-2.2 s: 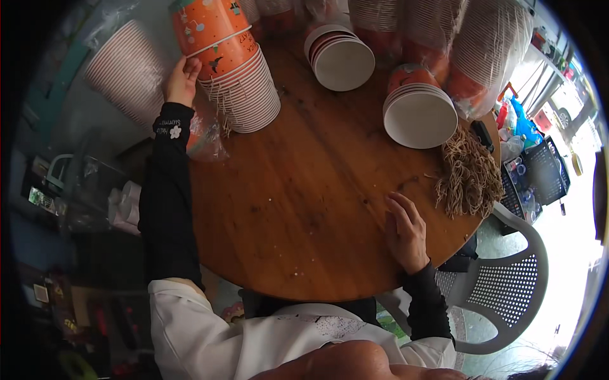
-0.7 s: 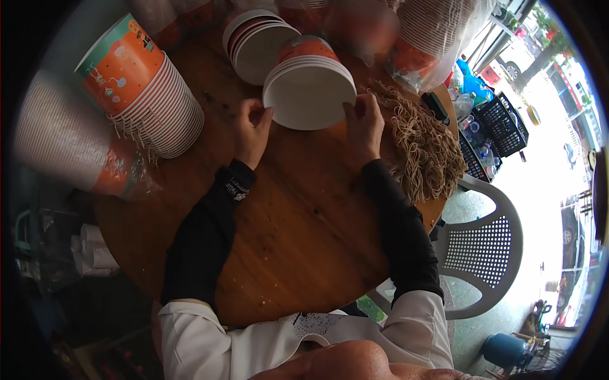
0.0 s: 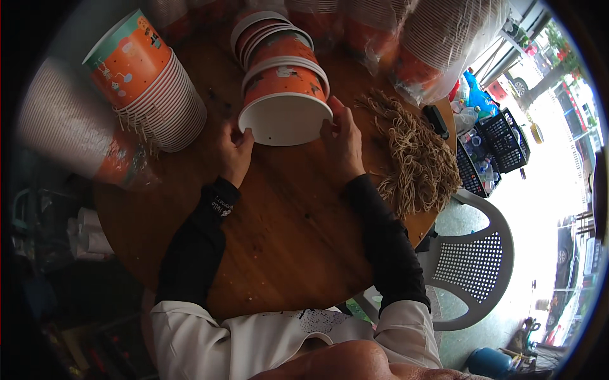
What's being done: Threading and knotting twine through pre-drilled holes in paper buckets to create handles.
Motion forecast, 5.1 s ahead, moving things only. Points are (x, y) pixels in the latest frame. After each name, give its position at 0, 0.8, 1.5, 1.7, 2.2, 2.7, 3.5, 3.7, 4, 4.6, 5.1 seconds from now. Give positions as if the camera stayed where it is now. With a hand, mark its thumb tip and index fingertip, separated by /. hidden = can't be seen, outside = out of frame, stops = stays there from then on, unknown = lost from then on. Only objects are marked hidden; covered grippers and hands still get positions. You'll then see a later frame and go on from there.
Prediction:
orange paper bucket: (285, 104) (269, 134) (324, 146) stops
short stack of orange paper buckets: (284, 55) (281, 77) stops
strand of twine: hidden hidden (378, 190) (376, 191) (390, 201) (387, 215) (379, 239) (377, 241) (377, 238) (342, 225) (337, 220)
bundle of tan twine: (414, 157) (418, 147) (390, 161) (390, 160) (399, 158) (418, 152) (407, 164) stops
left hand: (251, 127)/(244, 119) (229, 154)/(218, 143) (231, 196)/(234, 187) (283, 222)/(289, 217) (373, 211)/(389, 197) (403, 179)/(408, 158) (347, 211)/(356, 217) (353, 222)/(359, 214) (355, 228)/(357, 235) (339, 214)/(340, 226) (336, 214)/(330, 221)
right hand: (325, 117)/(331, 103) (392, 170)/(394, 167) (388, 198)/(389, 191) (385, 196)/(386, 189) (394, 218)/(397, 217) (550, 282)/(547, 286) (408, 202)/(403, 200) (404, 206)/(398, 203) (403, 204)/(398, 202) (348, 228)/(348, 219) (343, 227)/(344, 221)

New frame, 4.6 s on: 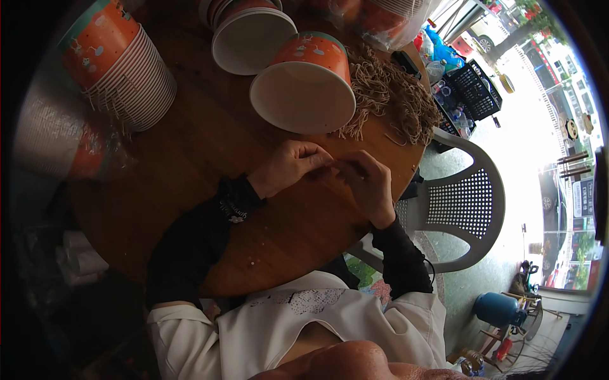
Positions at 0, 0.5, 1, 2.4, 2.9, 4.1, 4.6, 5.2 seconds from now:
orange paper bucket: (304, 84) (304, 84) (304, 84) (231, 90) (232, 91) (205, 91) (216, 94) (214, 96)
strand of twine: (335, 164) (329, 159) (328, 160) (333, 161) (334, 162) (271, 91) (284, 108) (280, 113)
left hand: (330, 151)/(333, 167) (327, 152)/(322, 163) (323, 157)/(322, 153) (258, 142)/(251, 126) (261, 144)/(254, 127) (266, 110)/(269, 100) (269, 111)/(272, 111) (270, 111)/(273, 112)
right hand: (341, 168)/(339, 159) (336, 166)/(336, 160) (336, 163)/(337, 158) (271, 134)/(271, 132) (269, 136)/(271, 133) (279, 128)/(277, 121) (301, 107)/(298, 102) (288, 136)/(283, 137)

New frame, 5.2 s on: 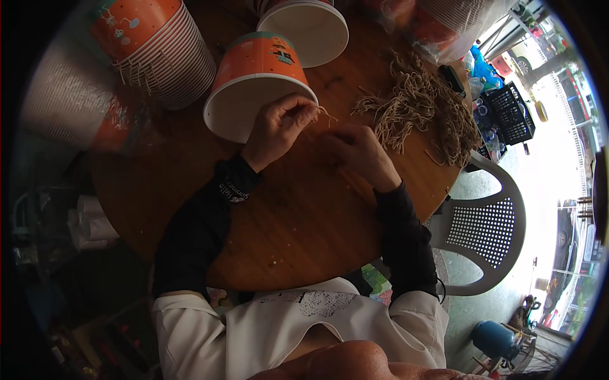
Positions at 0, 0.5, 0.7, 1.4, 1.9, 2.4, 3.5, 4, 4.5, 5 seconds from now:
orange paper bucket: (259, 85) (264, 86) (265, 85) (275, 87) (287, 86) (295, 87) (287, 87) (284, 90) (292, 90) (297, 89)
strand of twine: (325, 113) (329, 115) (330, 115) (342, 117) (335, 122) (335, 124) (335, 142) (333, 148) (332, 150) (344, 132)
left hand: (316, 110)/(318, 111) (320, 118)/(319, 117) (322, 120)/(321, 117) (319, 117)/(320, 110) (325, 119)/(329, 120) (335, 135)/(343, 128) (330, 129)/(333, 123) (321, 123)/(330, 123) (330, 126)/(336, 124) (330, 130)/(334, 126)
right hand: (330, 138)/(324, 138) (341, 117)/(338, 113) (342, 117)/(339, 112) (350, 113)/(348, 111) (344, 131)/(343, 123) (344, 127)/(341, 117) (341, 134)/(341, 130) (338, 134)/(338, 126) (341, 133)/(341, 126) (358, 122)/(357, 123)

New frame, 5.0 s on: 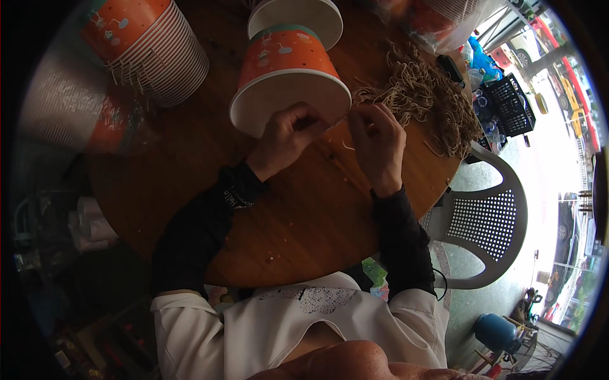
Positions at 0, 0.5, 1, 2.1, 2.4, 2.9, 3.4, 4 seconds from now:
orange paper bucket: (290, 81) (301, 80) (308, 82) (360, 138) (319, 112) (319, 101) stops
strand of twine: (339, 123) (341, 126) (348, 149) (394, 155) (363, 117) (357, 162) (384, 152) (360, 169)
left hand: (325, 122)/(328, 118) (338, 129)/(342, 118) (345, 130)/(345, 125) (304, 168)/(305, 166) (234, 91)/(252, 82) (368, 142)/(363, 135) (378, 162)/(386, 144) (393, 171)/(394, 131)
right hand: (353, 113)/(352, 114) (351, 118)/(345, 115) (366, 113)/(364, 103) (489, 130)/(485, 116) (472, 145)/(462, 135) (371, 206)/(365, 197) (380, 199)/(372, 189) (392, 166)/(392, 155)

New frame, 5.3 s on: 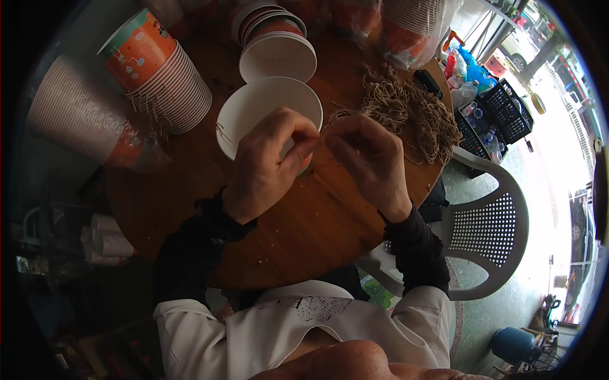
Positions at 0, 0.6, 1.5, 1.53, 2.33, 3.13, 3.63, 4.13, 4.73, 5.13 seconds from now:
orange paper bucket: (268, 122) (266, 124) (265, 135) (265, 135) (269, 134) (274, 134) (285, 119) (273, 123) (286, 128) (283, 127)
strand of twine: (322, 133) (311, 98) (299, 108) (299, 108) (307, 113) (317, 121) (298, 143) (286, 146) (287, 109) (278, 115)
left hand: (320, 144)/(311, 137) (302, 142)/(301, 114) (272, 168)/(286, 130) (273, 167)/(287, 130) (285, 171)/(300, 136) (309, 160)/(312, 157) (287, 144)/(296, 134) (288, 153)/(288, 145) (295, 160)/(301, 155) (294, 151)/(302, 146)
right hand: (335, 140)/(335, 131) (336, 121)/(333, 118) (308, 145)/(313, 139) (309, 146)/(313, 140) (317, 155)/(320, 148) (327, 162)/(328, 154) (305, 154)/(305, 142) (295, 151)/(291, 140) (300, 133)/(296, 119) (325, 146)/(323, 129)

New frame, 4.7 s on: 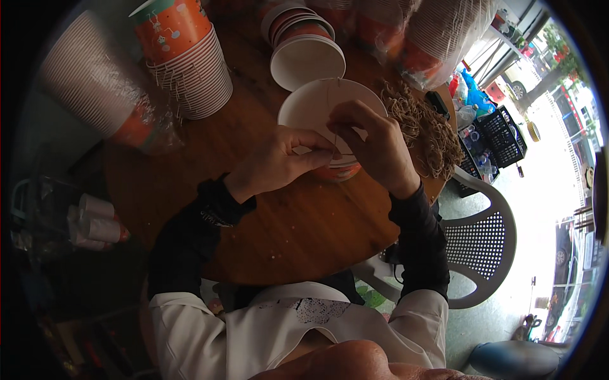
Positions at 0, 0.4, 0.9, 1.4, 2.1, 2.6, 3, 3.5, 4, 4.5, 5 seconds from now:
orange paper bucket: (331, 126) (330, 125) (333, 134) (333, 135) (333, 135) (336, 137) (340, 141) stops
strand of twine: (329, 109) (321, 113) (338, 125) (334, 128) (341, 120) (347, 122) (352, 130) stops
left hand: (332, 157)/(335, 154) (333, 149)/(338, 145) (333, 160)/(331, 154) (322, 140)/(324, 144) (326, 153)/(334, 155) (326, 151)/(326, 150) (320, 152)/(320, 147) (325, 159)/(329, 154) (324, 148)/(325, 144) (325, 161)/(328, 151) (325, 159)/(329, 157)
right hand: (339, 133)/(337, 119) (361, 149)/(363, 133) (375, 143)/(375, 139) (354, 161)/(353, 156) (339, 155)/(329, 143) (335, 162)/(334, 150) (335, 166)/(336, 157) (337, 163)/(339, 156) (335, 168)/(337, 157) (338, 164)/(340, 156) (336, 164)/(343, 156)

